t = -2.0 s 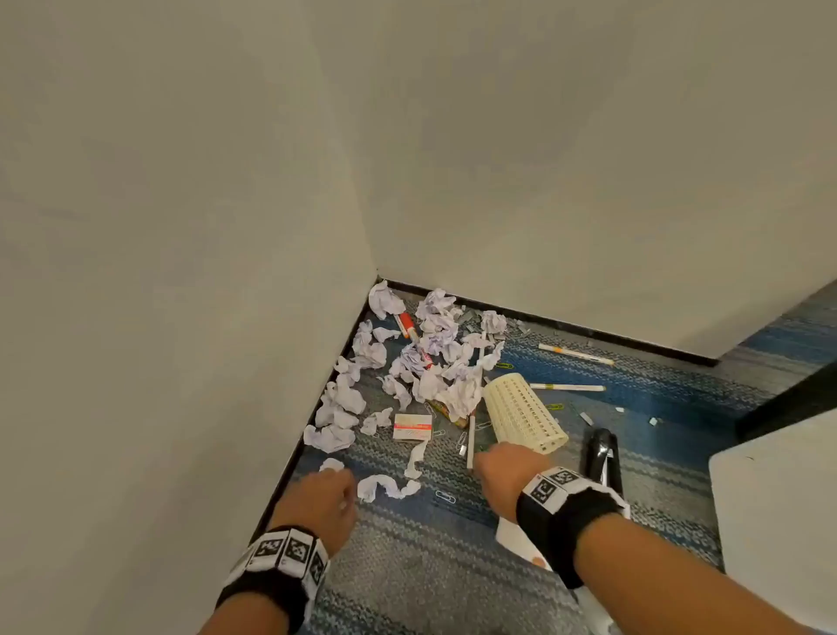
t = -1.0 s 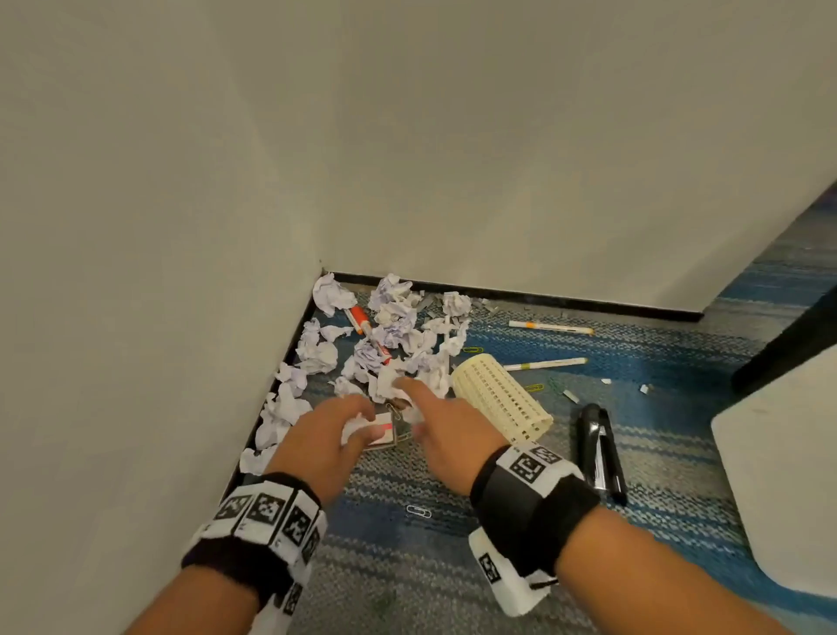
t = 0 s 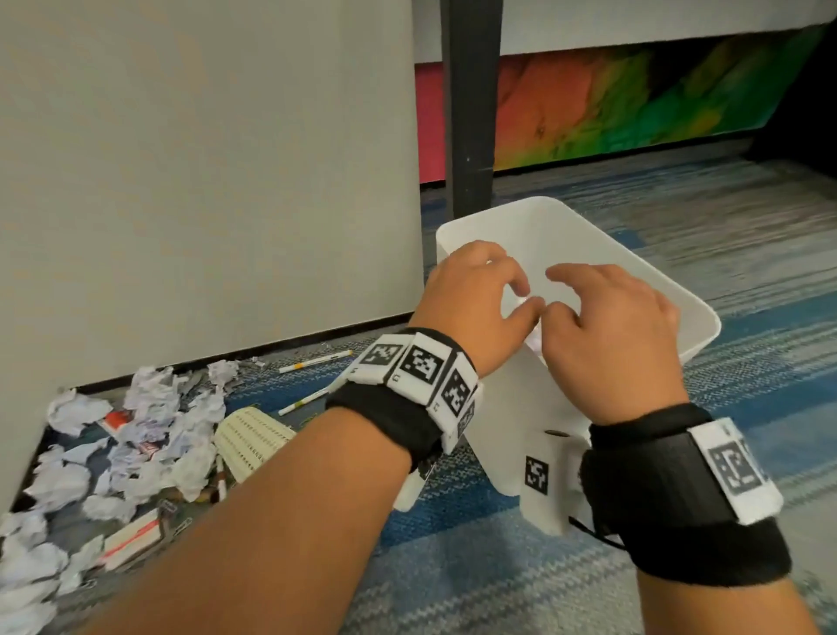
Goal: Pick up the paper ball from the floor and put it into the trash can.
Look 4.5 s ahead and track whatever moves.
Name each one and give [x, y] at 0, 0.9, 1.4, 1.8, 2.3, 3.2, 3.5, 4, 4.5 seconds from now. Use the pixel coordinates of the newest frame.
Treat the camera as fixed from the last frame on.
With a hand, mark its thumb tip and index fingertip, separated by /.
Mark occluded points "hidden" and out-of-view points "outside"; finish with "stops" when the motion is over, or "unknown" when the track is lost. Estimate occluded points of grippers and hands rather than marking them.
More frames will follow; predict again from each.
crumpled paper ball: hidden hidden [167, 471] [131, 407] [494, 255] hidden hidden hidden hidden
crumpled paper ball: [192, 463] [192, 463] [187, 483] [158, 426] [567, 282] hidden hidden hidden hidden
crumpled paper ball: [86, 508] [86, 508] [86, 508] hidden hidden [104, 511] [123, 519] [190, 380] [530, 316]
crumpled paper ball: [178, 433] [178, 433] [178, 433] hidden hidden [145, 455] [143, 465] [237, 378] [565, 307]
left hand: [535, 293]/[526, 284] [163, 465]/[165, 458] [164, 497]/[159, 457] [141, 398]/[132, 383] [502, 270]/[513, 237] [82, 527]/[96, 495] [110, 522]/[127, 496] [199, 380]/[204, 356] [516, 290]/[540, 251]
right hand: [560, 302]/[542, 267] [236, 421]/[232, 412] [185, 465]/[185, 456] [141, 397]/[141, 394] [548, 237]/[551, 212] [143, 488]/[139, 472] [155, 490]/[160, 483] [229, 388]/[199, 350] [574, 299]/[570, 253]

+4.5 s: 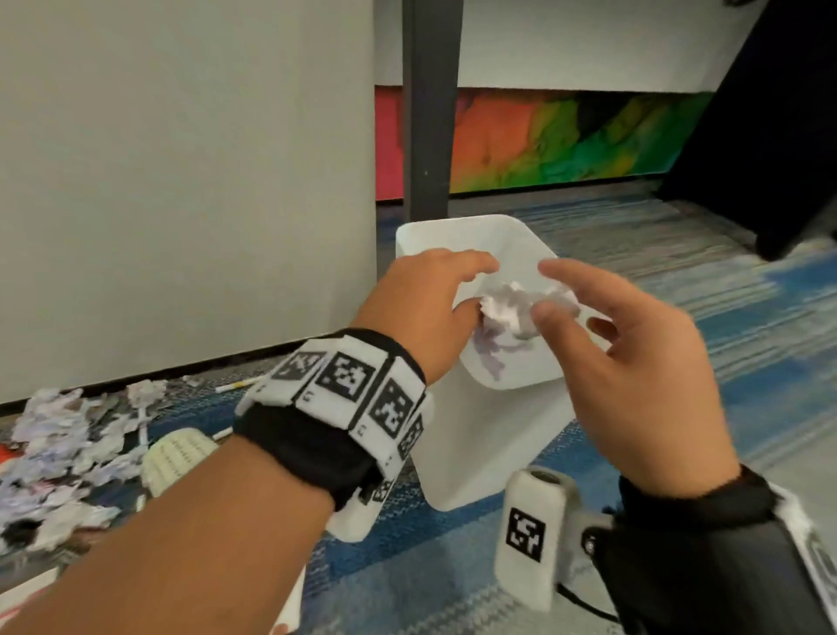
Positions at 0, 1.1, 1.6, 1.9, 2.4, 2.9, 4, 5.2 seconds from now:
crumpled paper ball: hidden outside outside [23, 497] [481, 293] hidden hidden hidden
crumpled paper ball: outside outside outside [112, 420] [493, 363] hidden hidden hidden
crumpled paper ball: outside outside outside outside outside outside outside [219, 297]
crumpled paper ball: [115, 470] [115, 470] [115, 470] [115, 470] [115, 470] [115, 470] hidden [338, 303]
left hand: [480, 295]/[502, 258] outside outside [19, 496]/[32, 467] [499, 291]/[508, 279] [98, 521]/[102, 510] outside [181, 233]/[221, 292]
right hand: [540, 300]/[535, 257] outside outside [98, 440]/[60, 416] [532, 300]/[537, 279] [101, 512]/[85, 514] [83, 481]/[100, 463] [266, 291]/[316, 287]

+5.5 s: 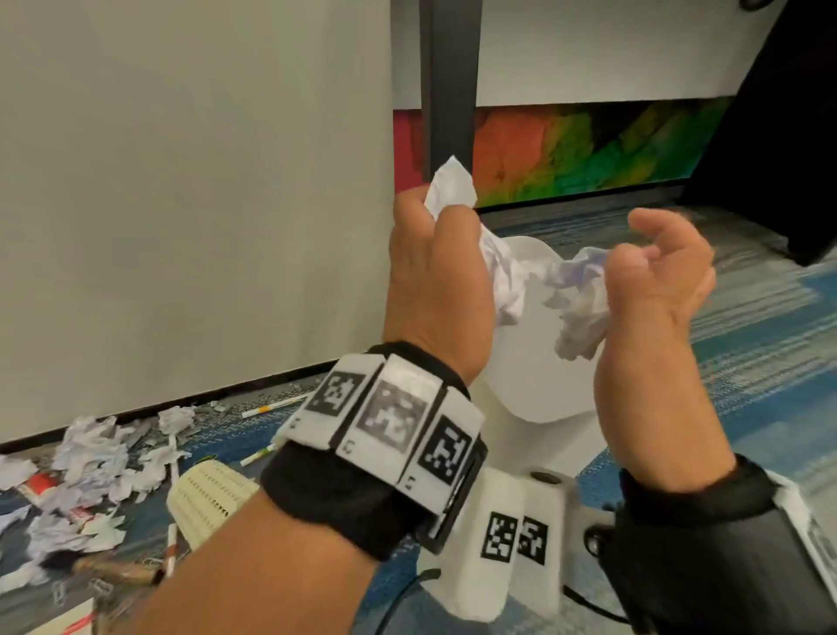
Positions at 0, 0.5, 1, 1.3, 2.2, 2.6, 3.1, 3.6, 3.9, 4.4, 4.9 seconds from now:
crumpled paper ball: outside outside outside outside outside outside outside outside outside [186, 290] hidden
crumpled paper ball: [59, 530] [59, 530] [59, 530] [55, 532] [52, 535] [61, 526] [76, 562] [92, 602] [70, 509] [395, 266] [577, 375]
left hand: [469, 198]/[476, 205] [424, 315]/[444, 320] outside outside outside outside outside outside outside [250, 260]/[249, 299] [532, 260]/[543, 279]
right hand: [615, 251]/[610, 218] [493, 300]/[477, 322] [92, 543]/[88, 546] [45, 561]/[52, 538] [28, 518]/[42, 519] [42, 534]/[50, 507] [32, 558]/[5, 566] [59, 595]/[58, 586] [27, 525]/[33, 508] [329, 290]/[338, 249] [638, 202]/[545, 243]

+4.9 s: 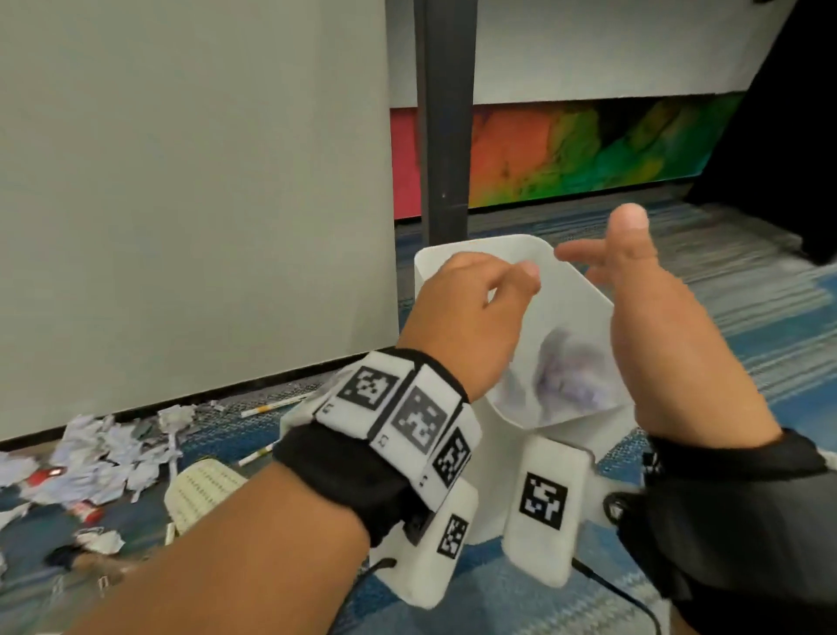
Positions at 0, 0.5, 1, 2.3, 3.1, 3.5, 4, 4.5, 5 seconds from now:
crumpled paper ball: [72, 484] [72, 484] [109, 485] [148, 463] [162, 349] [453, 288] hidden hidden hidden
crumpled paper ball: [175, 419] [175, 419] [175, 419] [134, 462] [226, 333] [539, 251] hidden hidden hidden
small crumpled paper scrap: [99, 539] [99, 539] [99, 539] [99, 539] [99, 539] [99, 539] [99, 539] [110, 541] [119, 542]
left hand: [526, 257]/[539, 278] [257, 365]/[265, 384] [86, 496]/[96, 478] [111, 476]/[131, 437] [165, 365]/[145, 333] [441, 334]/[466, 281] [390, 356]/[404, 339] [85, 546]/[87, 548] [116, 540]/[114, 523]
right hand: [634, 195]/[539, 240] [233, 354]/[225, 369] [193, 414]/[188, 407] [132, 473]/[137, 457] [214, 357]/[196, 307] [491, 261]/[529, 174] [406, 334]/[385, 322] [165, 489]/[164, 467] [149, 476]/[154, 456]

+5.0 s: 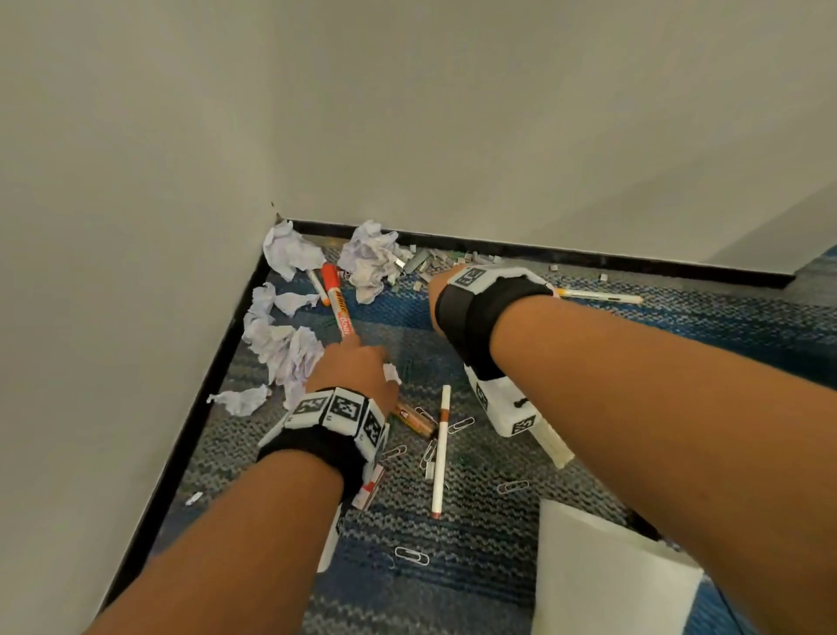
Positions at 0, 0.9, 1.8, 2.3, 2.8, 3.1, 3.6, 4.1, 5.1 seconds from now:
crumpled paper ball: [290, 354] [311, 353] [249, 393] [593, 247] hidden hidden hidden hidden hidden
crumpled paper ball: [371, 268] [346, 263] [291, 305] hidden hidden hidden hidden hidden hidden
small crumpled paper scrap: [391, 374] [375, 406] [375, 406] [375, 406] [375, 406] [375, 406] [375, 406] [375, 406] [369, 308]
left hand: [394, 374]/[387, 352] [305, 359]/[299, 354] [265, 384]/[255, 385] [684, 208]/[756, 223] unknown
right hand: [434, 322]/[434, 297] [337, 291]/[361, 253] [293, 313]/[293, 308] outside unknown

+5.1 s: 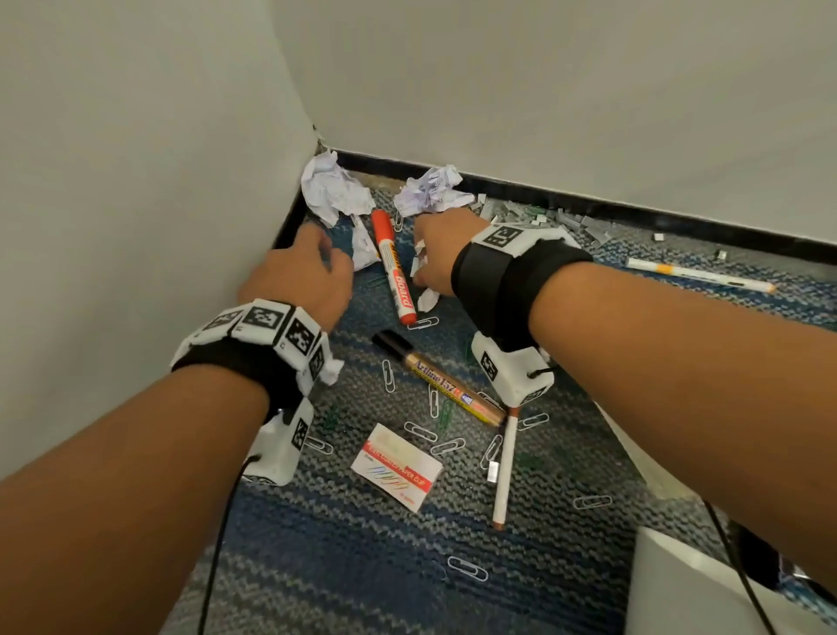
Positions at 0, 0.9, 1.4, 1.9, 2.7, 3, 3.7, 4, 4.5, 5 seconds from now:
crumpled paper ball: hidden [256, 332] [776, 406] hidden hidden hidden hidden hidden hidden hidden
small crumpled paper scrap: [422, 268] [586, 295] outside hidden hidden hidden hidden hidden hidden hidden
crumpled paper ball: [332, 187] [332, 187] [332, 187] [332, 187] [332, 187] [332, 187] [334, 181] [337, 186] [323, 149] hidden
crumpled paper ball: [432, 191] [432, 191] [432, 191] [432, 191] [432, 191] [432, 191] [425, 220] [422, 233] [465, 210] hidden
left hand: [339, 249]/[327, 243] [273, 291]/[249, 303] outside/[777, 285] unknown
right hand: [419, 270]/[419, 231] [294, 350]/[291, 332] outside unknown

